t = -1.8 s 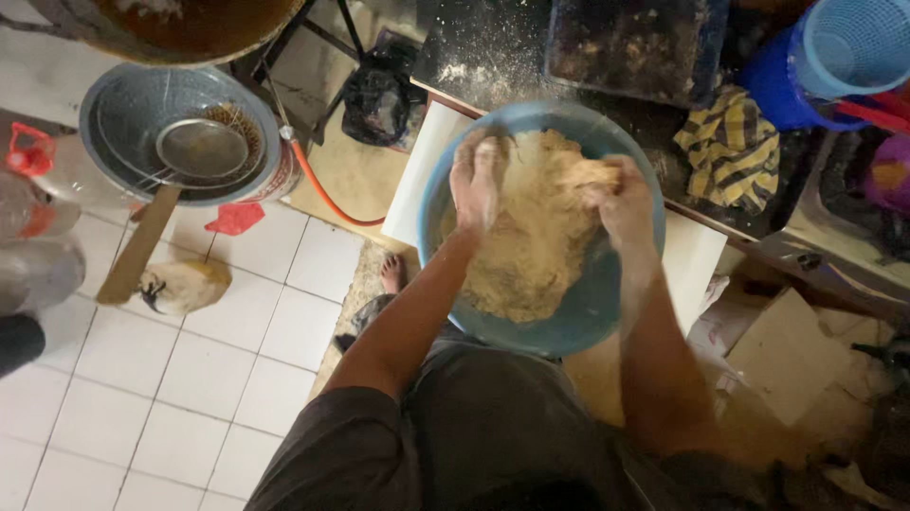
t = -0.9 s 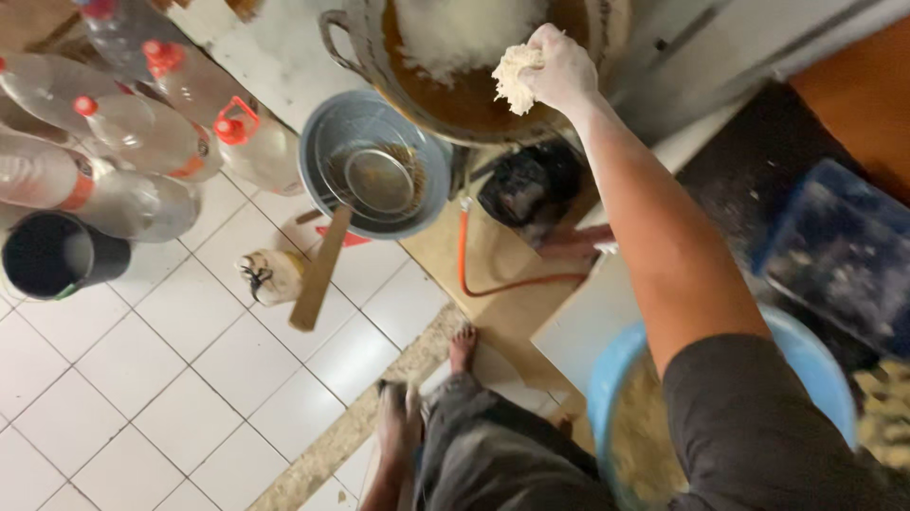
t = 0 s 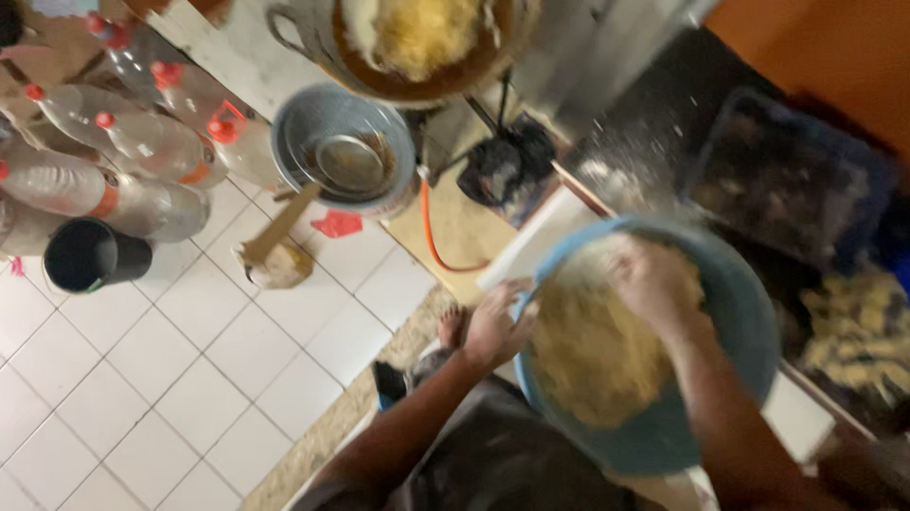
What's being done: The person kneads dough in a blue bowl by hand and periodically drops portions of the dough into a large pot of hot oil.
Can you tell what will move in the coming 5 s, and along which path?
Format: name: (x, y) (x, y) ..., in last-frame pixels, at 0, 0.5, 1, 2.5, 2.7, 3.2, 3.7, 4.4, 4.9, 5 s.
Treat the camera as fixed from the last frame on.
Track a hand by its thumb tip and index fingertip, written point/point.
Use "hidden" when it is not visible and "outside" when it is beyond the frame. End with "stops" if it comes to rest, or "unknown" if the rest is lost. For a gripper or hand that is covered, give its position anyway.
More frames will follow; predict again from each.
large light blue plastic bowl: (647, 345) (676, 368) stops
large mass of floury dough: (604, 334) (636, 319) (631, 323) (648, 324) (642, 324) (665, 344) (646, 376) (650, 378) (625, 358) (632, 363)
ragged lump of dough: hidden hidden hidden hidden hidden hidden hidden (703, 329) (740, 344) (753, 359)
left hand: (531, 314)/(526, 288) (602, 372)/(590, 330) (608, 390)/(595, 336) (581, 283)/(549, 262) (601, 272)/(570, 255) (659, 256)/(637, 251) (659, 327)/(647, 288) (667, 295)/(658, 282) (643, 329)/(631, 319) (636, 313)/(624, 299)
right hand: (608, 259)/(613, 249) (650, 395)/(642, 378) (681, 379)/(680, 351) (726, 319)/(730, 305) (704, 303)/(723, 296) (699, 291)/(685, 286) (712, 309)/(715, 302) (698, 345)/(699, 309) (734, 346)/(744, 327) (736, 357)/(750, 339)

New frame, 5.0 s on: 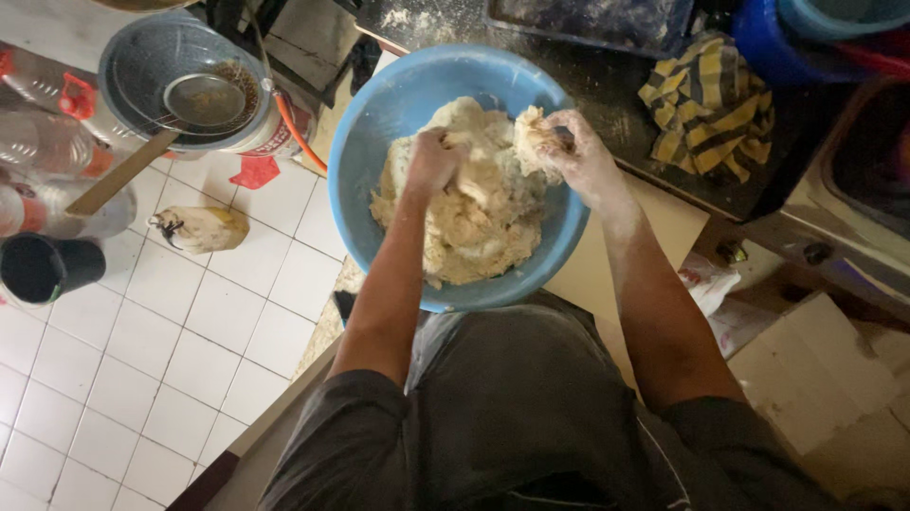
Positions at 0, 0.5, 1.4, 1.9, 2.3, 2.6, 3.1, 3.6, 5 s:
large light blue plastic bowl: (459, 179) (459, 179) (459, 179) (459, 179) (459, 179) (459, 179) (459, 179) (471, 167) (493, 181)
large mass of floury dough: (464, 196) (473, 209) (456, 213) (456, 213) (456, 213) (456, 213) (456, 213) (456, 213) (508, 185)
ragged lump of dough: (537, 142) (481, 137) (513, 101) (522, 118) outside outside outside hidden hidden
left hand: (467, 150)/(457, 142) (448, 128)/(450, 135) (433, 127)/(427, 124) (459, 127)/(443, 109) (314, 195)/(282, 166) (280, 283)/(269, 276) (288, 283)/(280, 275) (369, 183)/(357, 160) (515, 184)/(489, 147)
right hand: (541, 151)/(546, 129) (500, 168)/(506, 150) (498, 119)/(505, 112) (520, 125)/(538, 119) outside outside outside (536, 130)/(540, 130) unknown

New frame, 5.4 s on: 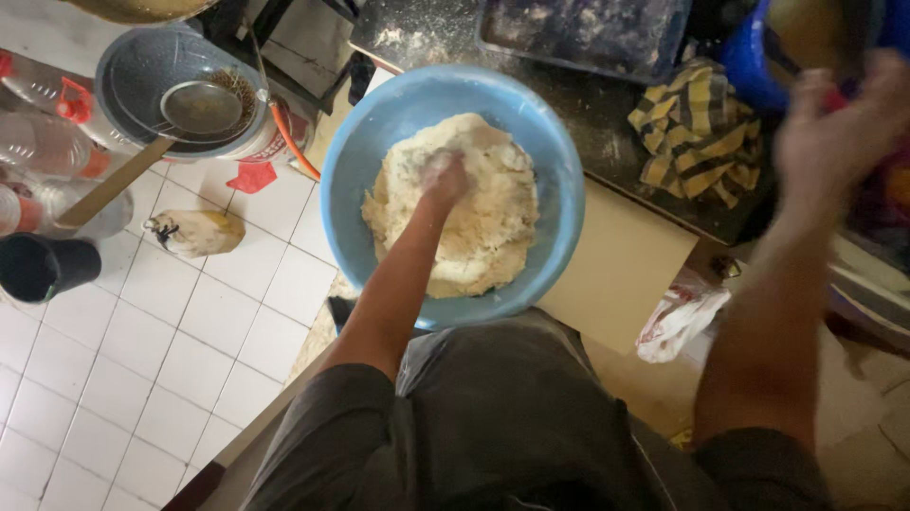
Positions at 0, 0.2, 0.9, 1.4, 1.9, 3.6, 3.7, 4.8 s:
large mass of floury dough: (455, 206) (452, 200) (464, 223) (466, 207) stops
rounded lump of dough: hidden hidden (462, 153) (506, 158) (527, 163) hidden hidden outside
left hand: (481, 175)/(465, 152) (470, 189)/(454, 156) (461, 182)/(462, 144) (467, 151)/(448, 126) (456, 159)/(450, 135) (454, 174)/(454, 168) (455, 175)/(453, 168) (686, 104)/(698, 113)
right hand: (761, 74)/(798, 69) (541, 164)/(545, 149) (476, 169)/(465, 132) (516, 174)/(514, 145) (536, 165)/(538, 142) unknown

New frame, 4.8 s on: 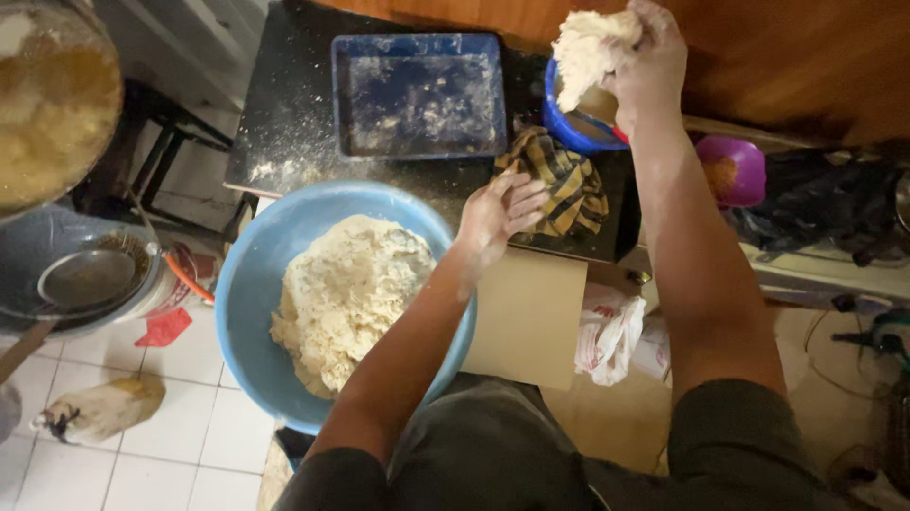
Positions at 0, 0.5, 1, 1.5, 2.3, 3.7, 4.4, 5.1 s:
large light blue plastic bowl: (346, 308) (346, 308) (346, 308) (346, 308) (311, 335) (283, 345) stops
large mass of floury dough: (348, 295) (348, 295) (348, 295) (348, 295) (348, 295) (345, 320) (357, 314) (338, 314)
rounded lump of dough: (590, 51) (388, 215) (261, 281) (112, 226) hidden hidden hidden hidden
shaggy lump of dough: hidden hidden hidden hidden hidden (348, 295) (377, 264) (397, 244)
left hand: (507, 177)/(525, 178) (367, 232)/(386, 208) (260, 308)/(227, 268) (102, 273)/(33, 276) (246, 346)/(236, 343) (301, 310)/(316, 294) (324, 289)/(318, 281) (343, 325)/(326, 302)
right hand: (606, 42)/(625, 6) (395, 215)/(383, 173) (280, 278)/(266, 266) (108, 215)/(108, 207) (175, 186)/(178, 172) (365, 290)/(358, 263) (377, 281)/(369, 260) (399, 252)/(403, 243)

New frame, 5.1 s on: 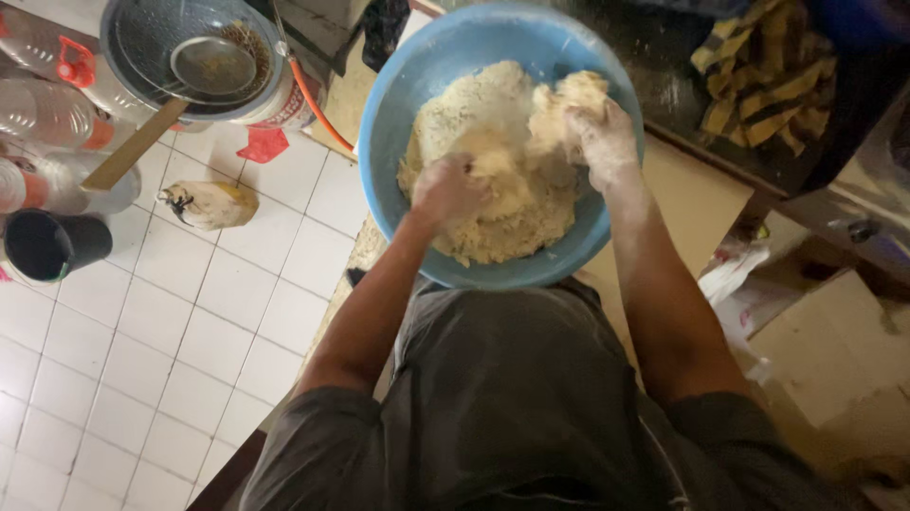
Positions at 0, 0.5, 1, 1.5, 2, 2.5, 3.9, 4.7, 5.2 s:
large light blue plastic bowl: (500, 146) (500, 146) (500, 146) (500, 146) (500, 146) (500, 146) (448, 154) (518, 154) (542, 169)
large mass of floury dough: (491, 168) (480, 181) (480, 181) (480, 181) (480, 181) (480, 181) (480, 181) (480, 181) (538, 186)
shaggy lump of dough: (566, 111) (570, 99) (524, 67) (523, 82) (559, 83) (568, 100) outside hidden hidden
left hand: (484, 184)/(468, 157) (467, 124)/(463, 105) (497, 90)/(476, 80) (512, 99)/(478, 79) (456, 97)/(410, 67) (490, 85)/(470, 70) (429, 168)/(424, 137) (469, 116)/(444, 73) (513, 129)/(488, 128)
right hand: (567, 120)/(571, 112) (563, 109)/(563, 98) (540, 75)/(552, 63) (535, 94)/(543, 87) (546, 93)/(549, 80) (556, 105)/(587, 91) outside (571, 122)/(571, 127) (562, 172)/(565, 169)

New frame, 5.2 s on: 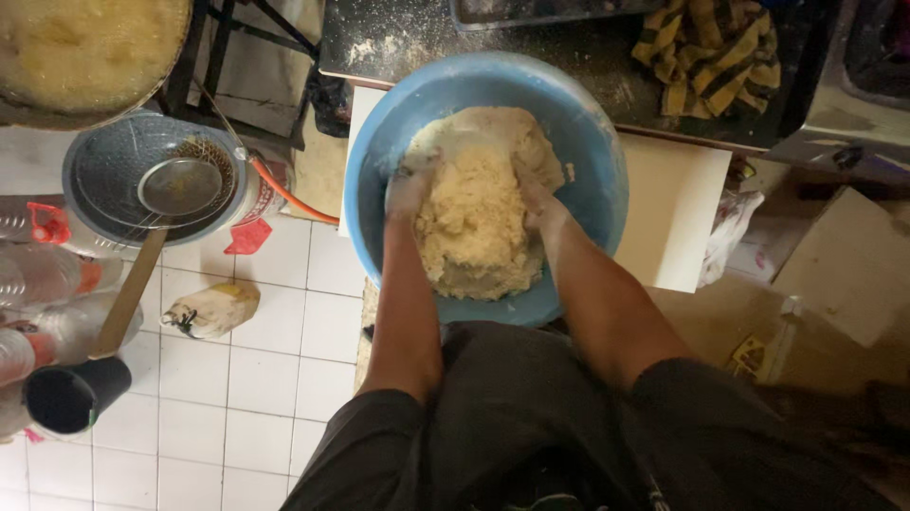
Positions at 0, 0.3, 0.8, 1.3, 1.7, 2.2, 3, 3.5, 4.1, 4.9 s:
large mass of floury dough: (476, 203) (467, 196) (458, 199) (453, 209) (445, 234) (443, 218) (449, 209) (450, 215) (447, 220) (437, 236)
floury lump of dough: hidden hidden (478, 217) (486, 186) (448, 186) (465, 182) (442, 204) (468, 175) (502, 183) (442, 163)
left hand: (436, 156)/(416, 161) (423, 175)/(422, 170) (466, 239)/(444, 205) (415, 225)/(395, 204) (412, 210)/(406, 194) (461, 253)/(435, 209) (422, 193)/(417, 193) (436, 173)/(433, 164) (419, 164)/(412, 154) (415, 159)/(420, 153)
right hand: (496, 180)/(500, 176) (483, 167)/(474, 175) (487, 210)/(478, 199) (492, 195)/(490, 186) (473, 174)/(475, 136) (470, 185)/(466, 175) (465, 206)/(460, 197) (474, 183)/(473, 185) (520, 179)/(516, 164) (448, 187)/(444, 164)

